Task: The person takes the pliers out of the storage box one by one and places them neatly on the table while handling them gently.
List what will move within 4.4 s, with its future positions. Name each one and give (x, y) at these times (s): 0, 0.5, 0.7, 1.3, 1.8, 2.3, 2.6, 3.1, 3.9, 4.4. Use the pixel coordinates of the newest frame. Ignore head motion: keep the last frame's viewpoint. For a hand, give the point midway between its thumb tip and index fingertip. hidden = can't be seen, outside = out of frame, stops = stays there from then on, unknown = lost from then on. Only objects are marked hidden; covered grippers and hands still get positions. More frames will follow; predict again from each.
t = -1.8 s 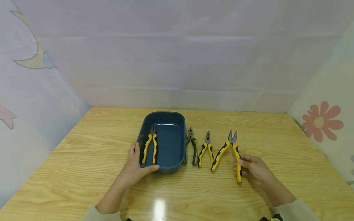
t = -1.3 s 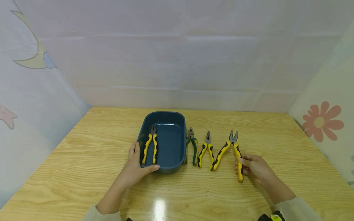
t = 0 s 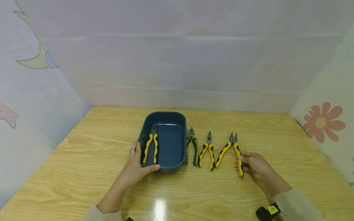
right hand: (242, 157) (241, 158) (241, 159) (241, 161) (241, 162) (241, 162) (243, 160) (241, 154) (218, 155) (205, 153)

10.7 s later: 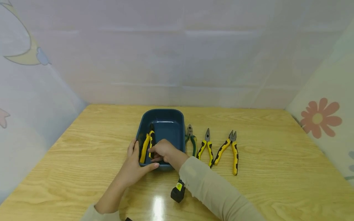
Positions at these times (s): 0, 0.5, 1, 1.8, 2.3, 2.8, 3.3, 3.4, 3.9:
yellow and black combination pliers: (150, 134) (153, 133) (158, 129) (164, 123) (171, 121) (181, 121) (190, 120) (191, 120) (200, 123)
right hand: (152, 152) (155, 152) (159, 149) (170, 146) (178, 145) (188, 145) (197, 145) (199, 145) (207, 149)

